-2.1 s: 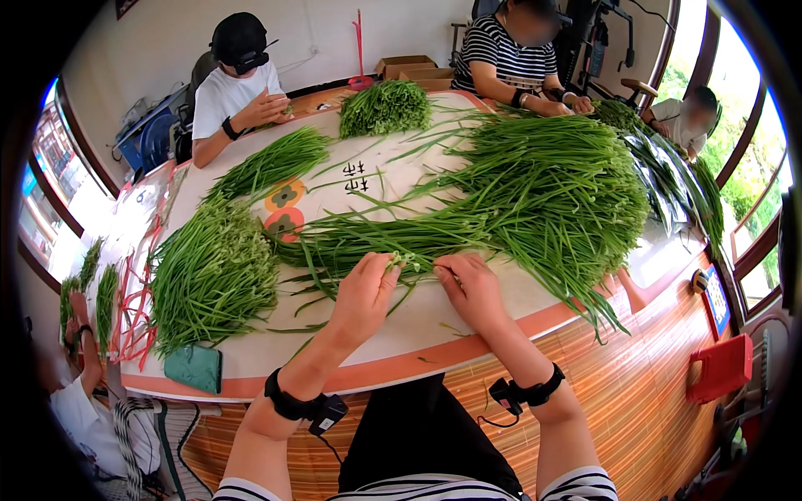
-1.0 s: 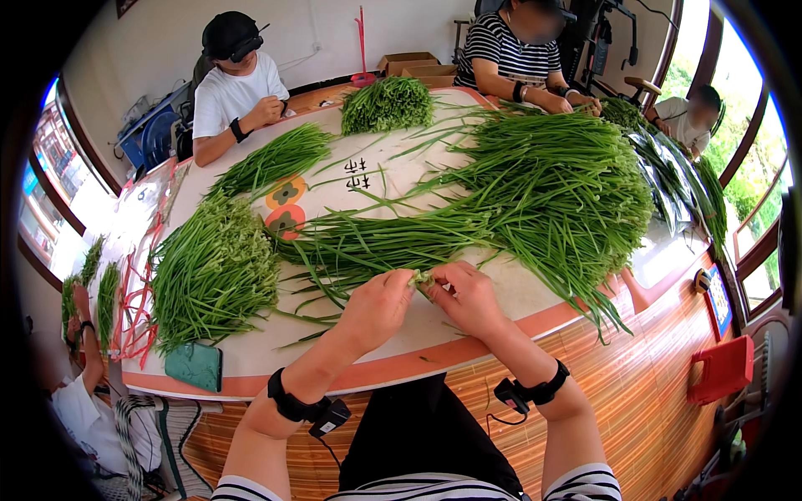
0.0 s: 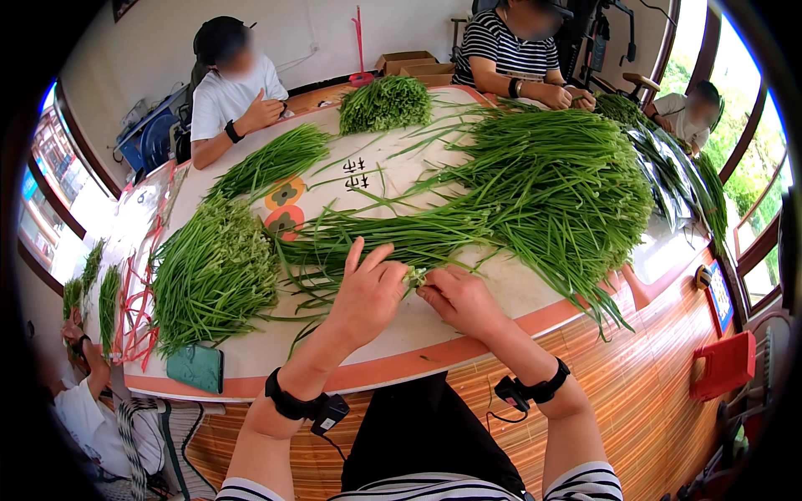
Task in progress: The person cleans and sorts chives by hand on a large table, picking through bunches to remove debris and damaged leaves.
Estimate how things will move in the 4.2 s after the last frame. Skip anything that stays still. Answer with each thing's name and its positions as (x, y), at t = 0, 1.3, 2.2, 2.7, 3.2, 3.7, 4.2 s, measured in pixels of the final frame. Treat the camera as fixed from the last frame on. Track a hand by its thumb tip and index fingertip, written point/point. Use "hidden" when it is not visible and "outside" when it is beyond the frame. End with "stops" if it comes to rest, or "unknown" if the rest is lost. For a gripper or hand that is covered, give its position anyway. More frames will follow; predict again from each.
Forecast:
handful of sorted chives: (412, 277) (415, 277) (380, 250) (419, 256) (394, 241) (417, 260) (408, 252)
left hand: (403, 282)/(405, 266) (412, 288)/(408, 275) (381, 259)/(378, 255) (415, 268)/(412, 256) (390, 257)/(386, 243) (412, 272)/(410, 260) (406, 259)/(400, 253)
right hand: (425, 291)/(431, 286) (427, 283)/(435, 278) (454, 265)/(457, 262) (443, 272)/(444, 266) (451, 264)/(453, 259) (427, 265)/(434, 258) (448, 275)/(450, 267)

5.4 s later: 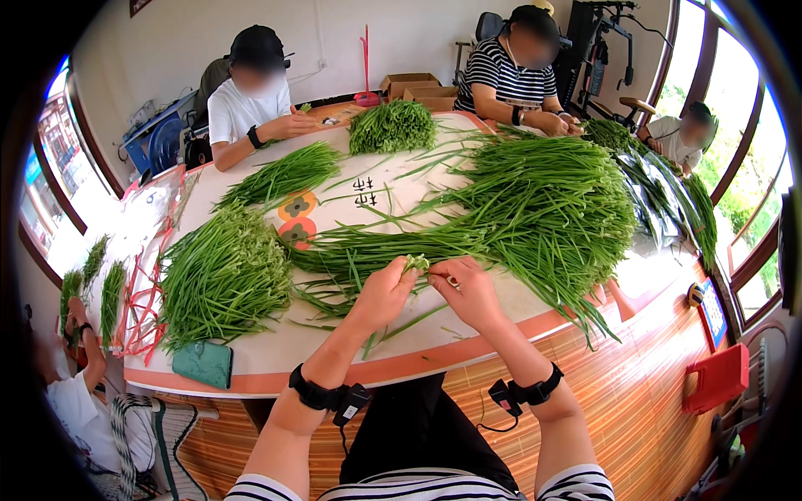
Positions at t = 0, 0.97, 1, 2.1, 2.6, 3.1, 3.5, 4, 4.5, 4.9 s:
handful of sorted chives: (414, 264) (418, 271) (418, 271) (418, 272) (418, 279) (421, 280) (420, 280) (414, 271) (407, 262) (409, 261)
left hand: (416, 272)/(412, 274) (418, 278)/(418, 283) (418, 278)/(418, 283) (417, 281)/(412, 279) (418, 286)/(409, 288) (419, 289)/(416, 292) (421, 290)/(414, 291) (418, 280)/(421, 279) (411, 268)/(412, 270) (410, 268)/(410, 269)
right hand: (434, 278)/(436, 271) (464, 298)/(465, 288) (462, 301)/(463, 292) (449, 283)/(449, 277) (429, 295)/(436, 290) (430, 299)/(440, 296) (464, 277)/(465, 271) (476, 279)/(476, 275) (450, 273)/(448, 269) (442, 275)/(442, 273)

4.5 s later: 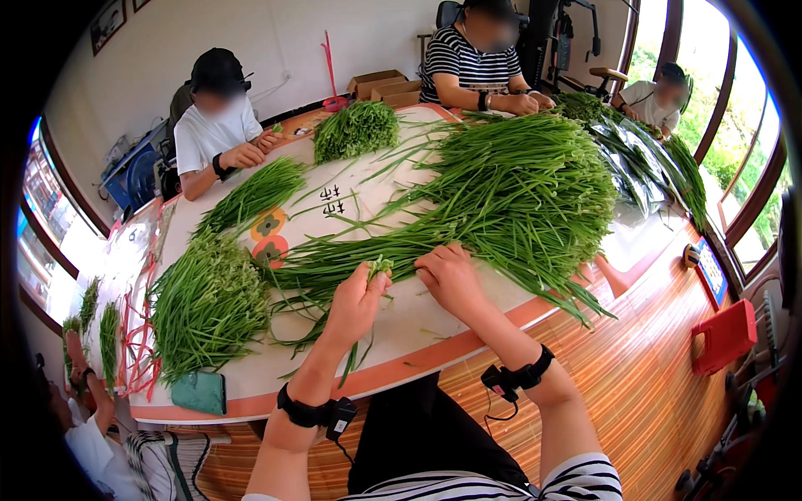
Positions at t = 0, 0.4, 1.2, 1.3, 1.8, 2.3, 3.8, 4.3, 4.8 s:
handful of sorted chives: (378, 268) (380, 266) (392, 278) (393, 277) (397, 281) (390, 274) (395, 277) (392, 274) (397, 281)
left hand: (383, 274)/(385, 275) (381, 274)/(383, 275) (391, 284)/(389, 282) (393, 286)/(390, 286) (395, 291)/(395, 287) (391, 285)/(389, 278) (392, 282)/(388, 269) (391, 285)/(387, 268) (399, 292)/(399, 280)
right hand: (426, 272)/(424, 268) (418, 276)/(418, 273) (404, 294)/(411, 289) (407, 291)/(411, 284) (412, 289)/(412, 281) (434, 267)/(430, 256) (424, 282)/(422, 268) (435, 272)/(435, 260) (411, 287)/(413, 282)

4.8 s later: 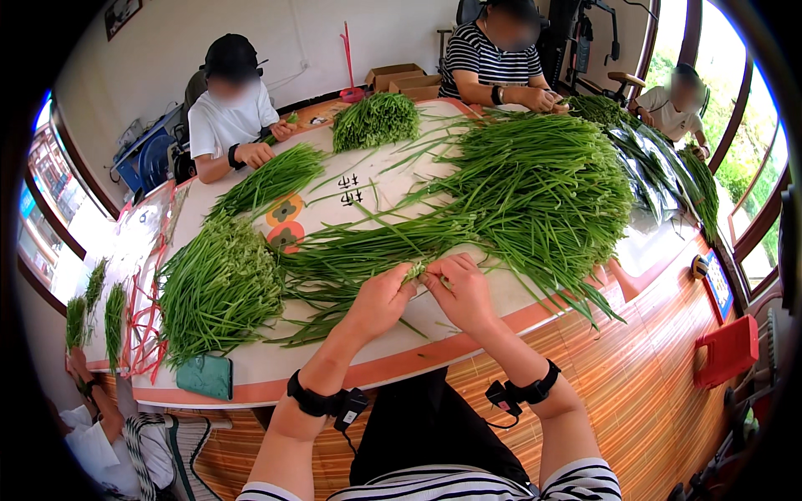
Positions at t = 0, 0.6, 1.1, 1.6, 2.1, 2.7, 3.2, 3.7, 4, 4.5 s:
handful of sorted chives: (415, 272) (405, 264) (385, 253) (390, 258) (398, 265) (334, 241) (400, 265) (399, 266) (402, 267) (406, 270)
left hand: (416, 284)/(416, 271) (406, 273)/(402, 259) (391, 260)/(388, 252) (399, 264)/(398, 257) (403, 272)/(392, 270) (343, 239)/(335, 238) (405, 271)/(393, 275) (403, 272)/(391, 273) (408, 275)/(396, 272) (410, 279)/(401, 273)
right hand: (428, 278)/(431, 274) (469, 275)/(468, 264) (424, 278)/(426, 272) (429, 268)/(431, 264) (414, 277)/(416, 273) (465, 261)/(466, 255) (417, 282)/(421, 280) (430, 279)/(429, 271) (427, 283)/(431, 276) (437, 274)/(439, 269)

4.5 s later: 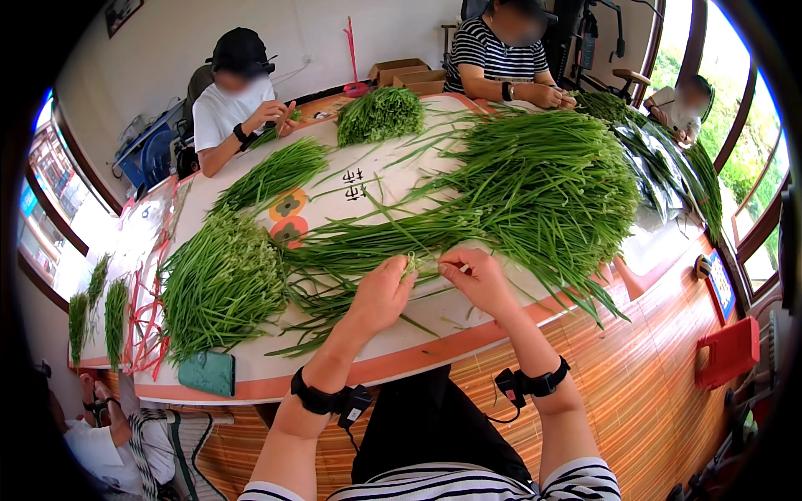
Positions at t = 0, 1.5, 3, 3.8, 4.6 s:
handful of sorted chives: (411, 266) (423, 278) (263, 307) (210, 250) (223, 260)
left hand: (415, 274)/(405, 269) (425, 290)/(414, 286) (238, 245)/(252, 241) (204, 223)/(198, 216) (227, 235)/(220, 231)
right hand: (443, 270)/(444, 265) (440, 284)/(443, 279) (438, 292)/(441, 292) (438, 295)/(442, 294) (432, 301)/(434, 299)

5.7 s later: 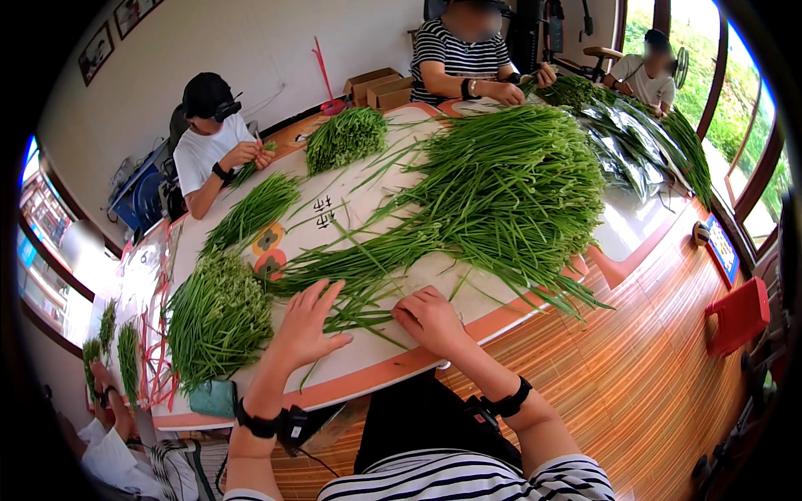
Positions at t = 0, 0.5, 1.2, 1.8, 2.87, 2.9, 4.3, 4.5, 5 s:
small bunch of a few chives: hidden hidden hidden hidden (340, 264) (338, 262) (329, 311) (328, 311) (307, 266)
left hand: (350, 339)/(339, 284) (385, 267)/(366, 211) (380, 269)/(382, 254) (339, 268)/(349, 266) (344, 272)/(345, 261) (339, 270)/(340, 259) (388, 309)/(387, 303) (388, 309)/(388, 302) (311, 268)/(310, 260)
right hand: (399, 314)/(402, 310) (411, 300)/(413, 297) (410, 304)/(412, 302) (427, 288)/(428, 284) (395, 287)/(395, 279) (394, 286)/(393, 278) (393, 295)/(396, 292) (392, 295)/(395, 291) (416, 288)/(417, 283)

